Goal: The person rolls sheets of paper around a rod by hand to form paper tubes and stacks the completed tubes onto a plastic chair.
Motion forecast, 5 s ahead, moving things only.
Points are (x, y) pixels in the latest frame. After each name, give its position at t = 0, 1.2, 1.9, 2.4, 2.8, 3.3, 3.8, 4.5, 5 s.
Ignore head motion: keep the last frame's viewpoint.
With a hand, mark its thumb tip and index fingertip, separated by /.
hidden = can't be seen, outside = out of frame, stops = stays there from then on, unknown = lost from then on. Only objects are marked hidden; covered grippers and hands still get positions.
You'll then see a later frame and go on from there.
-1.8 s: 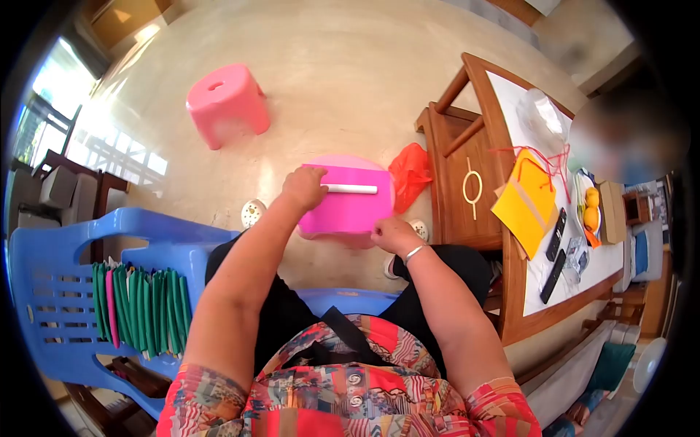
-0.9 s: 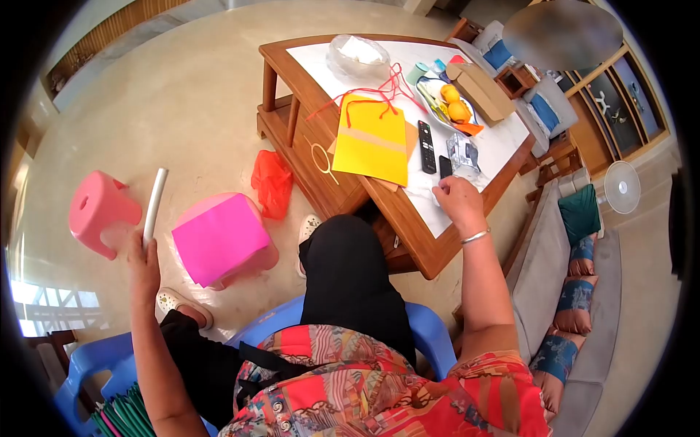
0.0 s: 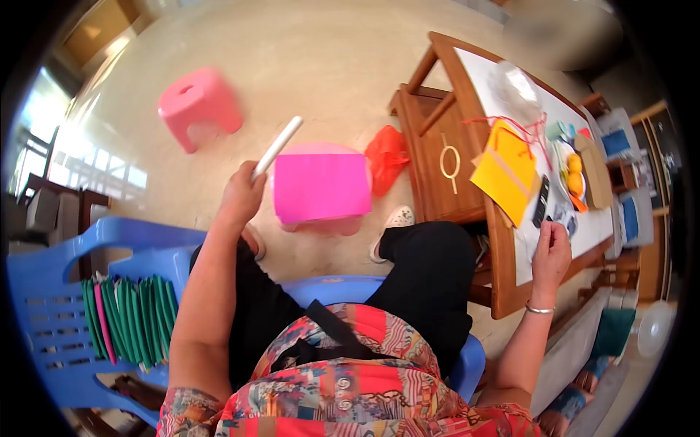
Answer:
white rod: (275, 150) (307, 177) (306, 201) (299, 199) hidden hidden hidden hidden hidden
left hand: (263, 175)/(258, 168) (287, 189)/(287, 180) (285, 194)/(289, 186) (274, 206)/(277, 192) (280, 197)/(278, 196) (280, 197)/(277, 196) (280, 197)/(278, 196) (281, 193)/(278, 194) (295, 189)/(296, 184)
right hand: (547, 221)/(544, 226) (329, 205)/(332, 204) (328, 202)/(329, 200) (328, 195)/(330, 195) (328, 194)/(329, 190) (356, 192)/(348, 188) (353, 178)/(349, 172) (338, 196)/(339, 192) (340, 192)/(339, 191)

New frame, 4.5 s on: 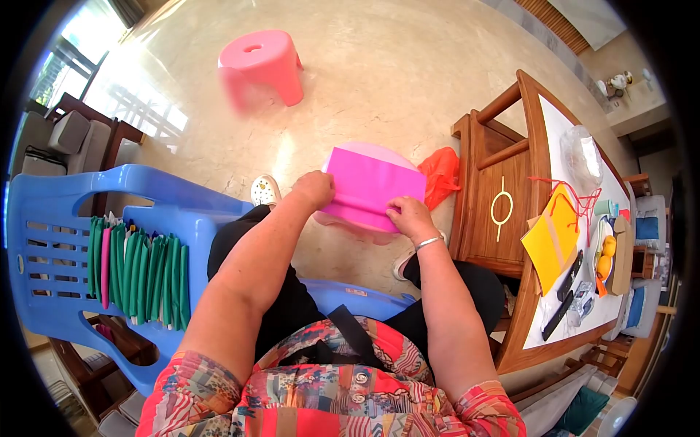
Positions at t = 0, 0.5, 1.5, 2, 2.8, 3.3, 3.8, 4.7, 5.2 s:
left hand: (330, 189)/(327, 189) (348, 192)/(351, 186) (349, 199)/(353, 193) (347, 211)/(351, 201) (349, 201)/(344, 190) (341, 198)/(341, 190) (343, 197)/(339, 190) (359, 170)/(355, 166) (367, 167)/(359, 174)
right hand: (389, 211)/(390, 206) (391, 206)/(390, 204) (386, 214)/(389, 207) (384, 224)/(387, 215) (385, 215)/(390, 206) (386, 214)/(392, 206) (385, 217)/(389, 207) (395, 214)/(397, 208) (382, 209)/(387, 187)

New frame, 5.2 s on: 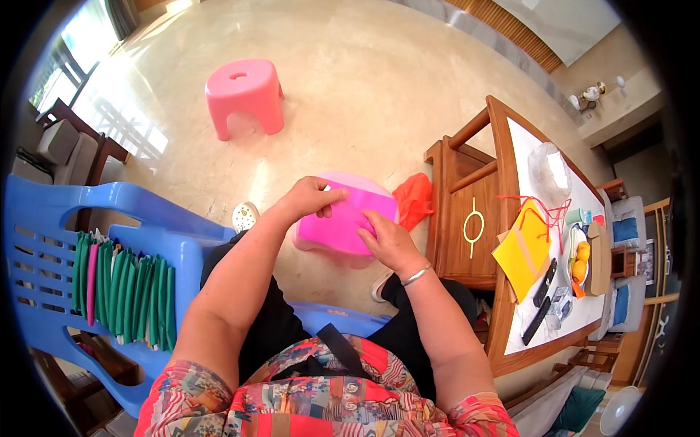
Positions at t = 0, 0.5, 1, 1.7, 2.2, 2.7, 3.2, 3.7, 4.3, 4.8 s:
white rod: (327, 189) (342, 176) (341, 174) (340, 172) (347, 181) (351, 189) (295, 156) (349, 215) (350, 205) (350, 205)
pink paper sheet: (360, 216) (371, 229) (369, 232) (370, 231) (366, 216) (371, 217) (384, 228) (403, 215) (389, 210) (373, 212)
left hand: (346, 193)/(339, 200) (349, 187)/(351, 191) (352, 179)/(356, 184) (355, 180)/(355, 181) (360, 191)/(357, 187) (349, 188)/(348, 193) (249, 140)/(255, 145) (316, 200)/(317, 204) (343, 171)/(341, 160) (355, 199)/(355, 185)
right hand: (361, 232)/(365, 212) (363, 226)/(356, 222) (365, 223)/(351, 223) (366, 226)/(354, 229) (358, 228)/(366, 216) (369, 234)/(373, 225) (390, 240)/(393, 230) (388, 213)/(392, 210) (377, 216)/(380, 209) (365, 226)/(368, 213)

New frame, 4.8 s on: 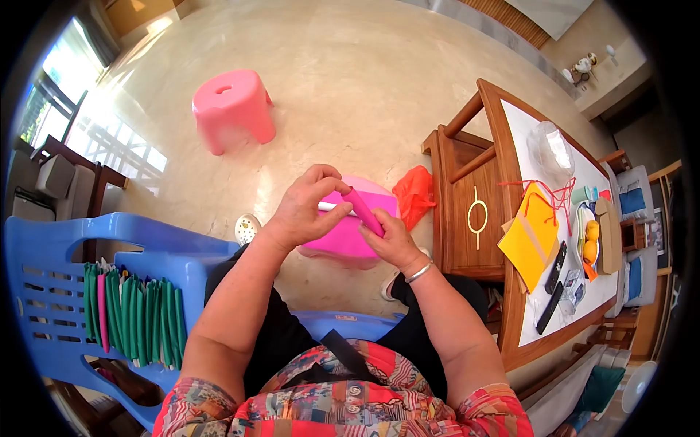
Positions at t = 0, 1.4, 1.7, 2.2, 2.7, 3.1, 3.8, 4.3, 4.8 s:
pink paper sheet: (367, 216) (385, 209) (382, 213) (373, 220) (370, 219) (336, 170) (391, 221) (395, 212) (385, 221)
left hand: (346, 206)/(344, 191) (362, 212)/(378, 191) (365, 216)/(375, 196) (359, 219)/(360, 206) (355, 212)/(355, 207) (268, 148)/(274, 153) (351, 226)/(354, 235) (365, 221)/(381, 209) (371, 225)/(385, 213)
right hand: (361, 231)/(363, 216) (365, 219)/(365, 214) (362, 222)/(364, 214) (360, 227)/(361, 213) (359, 228)/(359, 215) (380, 214)/(385, 212) (367, 220)/(370, 207) (364, 219)/(369, 215) (363, 230)/(362, 217)

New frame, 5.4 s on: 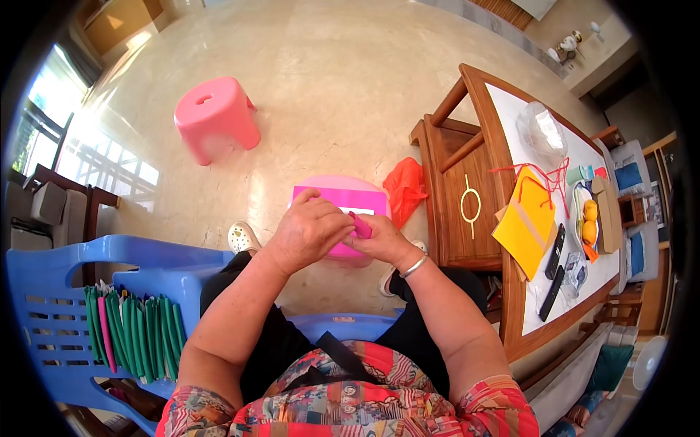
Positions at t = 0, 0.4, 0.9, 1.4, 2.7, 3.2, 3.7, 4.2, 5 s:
pink paper sheet: (360, 226) (332, 178) (337, 172) (333, 175) (339, 174) (301, 172) (95, 336) (106, 335) (106, 335)
left hand: (347, 228)/(346, 223) (279, 167)/(277, 168) (275, 166)/(277, 172) (273, 168)/(274, 176) (277, 166)/(281, 172) (228, 189)/(233, 191) (103, 367)/(107, 366) (104, 369)/(109, 369) (321, 216)/(327, 202)
right hand: (344, 241)/(342, 224) (408, 178)/(409, 169) (394, 185)/(395, 179) (388, 192)/(392, 183) (397, 187)/(399, 185) (401, 187)/(406, 170) (378, 203)/(376, 198) (374, 213)/(373, 207) (369, 236)/(375, 237)

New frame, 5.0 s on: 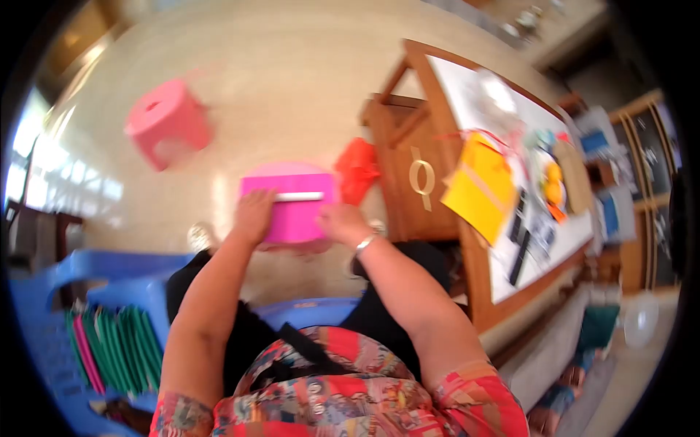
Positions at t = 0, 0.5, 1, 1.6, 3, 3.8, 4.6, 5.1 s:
white rod: (292, 197) (290, 182) (251, 152) (249, 154) (283, 215) hidden hidden hidden
left hand: (269, 204)/(274, 189) (268, 195)/(271, 184) (236, 178)/(236, 164) (234, 180)/(231, 171) (263, 221)/(266, 211) (221, 215)/(231, 211) (227, 218)/(232, 213) (260, 227)/(264, 216)
right hand: (317, 218)/(325, 219) (514, 217)/(516, 219) (506, 261)/(509, 264) (362, 222)/(372, 222) (302, 229)/(303, 227) (302, 215)/(305, 212) stops

